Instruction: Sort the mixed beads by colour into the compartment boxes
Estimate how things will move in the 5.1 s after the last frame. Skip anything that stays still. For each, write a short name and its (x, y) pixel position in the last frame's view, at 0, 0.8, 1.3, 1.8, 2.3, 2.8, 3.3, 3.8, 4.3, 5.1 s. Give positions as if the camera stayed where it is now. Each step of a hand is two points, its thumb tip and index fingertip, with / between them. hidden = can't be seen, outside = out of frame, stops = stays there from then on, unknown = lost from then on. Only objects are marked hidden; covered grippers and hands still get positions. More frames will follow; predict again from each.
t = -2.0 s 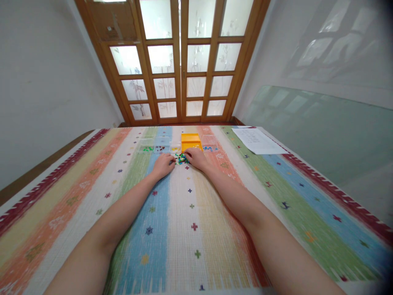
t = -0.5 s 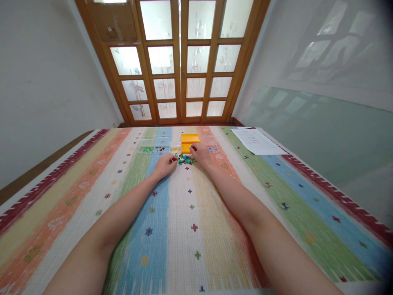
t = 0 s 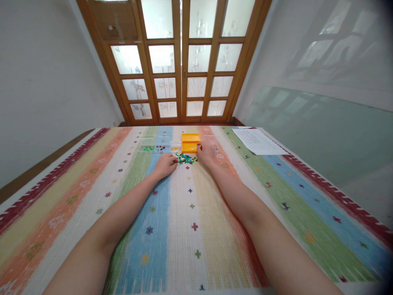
small green bead: hidden hidden hidden hidden hidden (173, 160) (167, 153) (151, 148) hidden hidden
small white bead: hidden hidden hidden hidden hidden (178, 161) (192, 148) (198, 145) hidden hidden
left hand: (176, 164)/(178, 163) (176, 160)/(178, 160) (174, 161)/(176, 161) (174, 162)/(174, 163) (173, 162)/(175, 162) (173, 162)/(174, 162) (166, 156)/(168, 155) (152, 149)/(153, 147) (147, 148)/(145, 143) (161, 153)/(164, 152)
right hand: (199, 147)/(197, 146) (185, 154)/(184, 155) (182, 158)/(181, 159) (179, 165)/(178, 165) (179, 165)/(178, 165) (179, 165)/(178, 165) (192, 151)/(191, 150) (199, 147)/(195, 144) (196, 148)/(192, 146) (181, 165)/(179, 165)

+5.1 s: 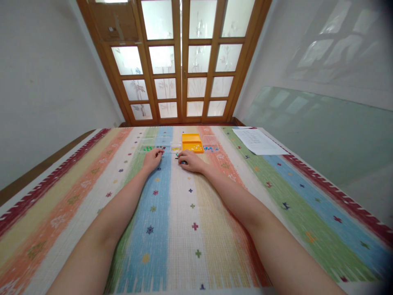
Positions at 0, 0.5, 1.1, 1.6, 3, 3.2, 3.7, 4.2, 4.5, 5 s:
small white bead: hidden (179, 159) (193, 147) (195, 145) hidden hidden hidden hidden hidden hidden
left hand: (161, 154)/(165, 153) (163, 155)/(166, 154) (166, 158)/(170, 157) (168, 159)/(171, 159) (177, 165)/(183, 162) (177, 164)/(184, 163) (178, 165)/(182, 165) (177, 164)/(180, 165) (176, 164)/(178, 166) (171, 159)/(172, 161)
right hand: (182, 165)/(179, 166) (181, 162)/(179, 162) (195, 149)/(192, 148) (198, 147)/(194, 146) (195, 149)/(191, 148) (194, 150)/(191, 148) (193, 150)/(190, 149) (192, 151)/(189, 150) (191, 151)/(188, 151) (178, 166)/(176, 163)

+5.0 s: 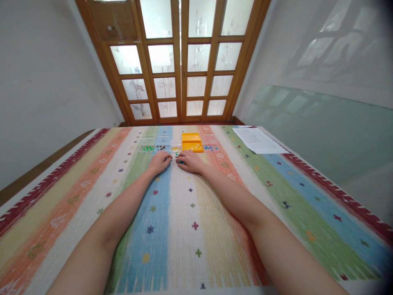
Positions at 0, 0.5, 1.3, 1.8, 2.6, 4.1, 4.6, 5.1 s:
small white bead: hidden hidden hidden hidden (183, 153) (197, 144) hidden hidden
right hand: (178, 165)/(176, 163) (177, 165)/(176, 165) (179, 163)/(178, 163) (180, 162)/(178, 163) (184, 155)/(182, 155) (197, 145)/(196, 145) (201, 145)/(197, 140) (182, 159)/(179, 159)

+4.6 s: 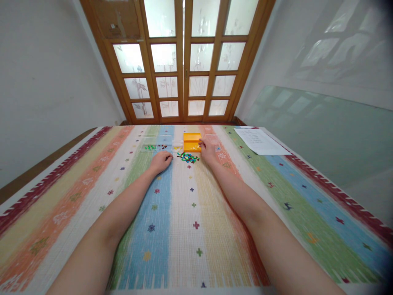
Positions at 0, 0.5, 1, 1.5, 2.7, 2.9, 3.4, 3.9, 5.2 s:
small white bead: hidden hidden hidden (185, 152) (195, 145) hidden hidden hidden hidden
right hand: (203, 145)/(199, 140) (183, 158)/(180, 159) (179, 165)/(178, 165) (187, 154)/(186, 155) (197, 147)/(193, 145) (195, 149)/(191, 148) (185, 159)/(184, 159) (182, 161)/(181, 162) (181, 160)/(179, 160)

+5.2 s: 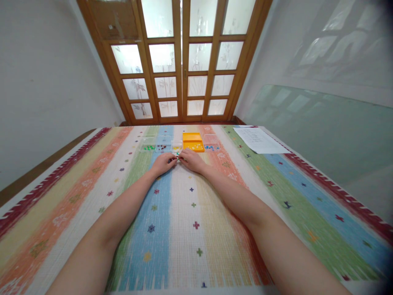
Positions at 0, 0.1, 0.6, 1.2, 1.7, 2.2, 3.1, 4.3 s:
small green bead: (176, 160) (176, 160) (169, 152) (146, 148) hidden hidden hidden hidden
left hand: (176, 161)/(178, 161) (176, 161)/(178, 161) (169, 155)/(170, 155) (146, 149)/(146, 147) (142, 151)/(141, 149) (143, 151)/(142, 151) (144, 148)/(143, 149) (164, 156)/(166, 156)

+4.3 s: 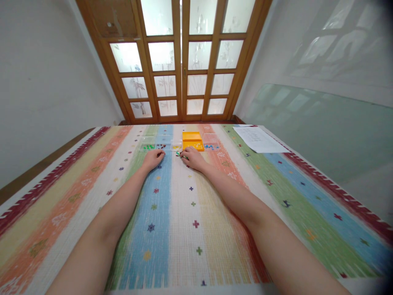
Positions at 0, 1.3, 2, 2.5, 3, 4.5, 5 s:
small green bead: hidden hidden (180, 163) (155, 146) hidden hidden hidden
left hand: (164, 155)/(165, 155) (176, 162)/(178, 162) (180, 166)/(183, 168) (155, 147)/(158, 146) (146, 149)/(148, 143) (174, 161)/(180, 159) (175, 161)/(181, 159)
right hand: (183, 158)/(181, 158) (184, 153)/(183, 154) (184, 153)/(183, 154) (184, 153)/(184, 155) (184, 153)/(183, 155) (184, 154)/(183, 155) (192, 147)/(190, 149)

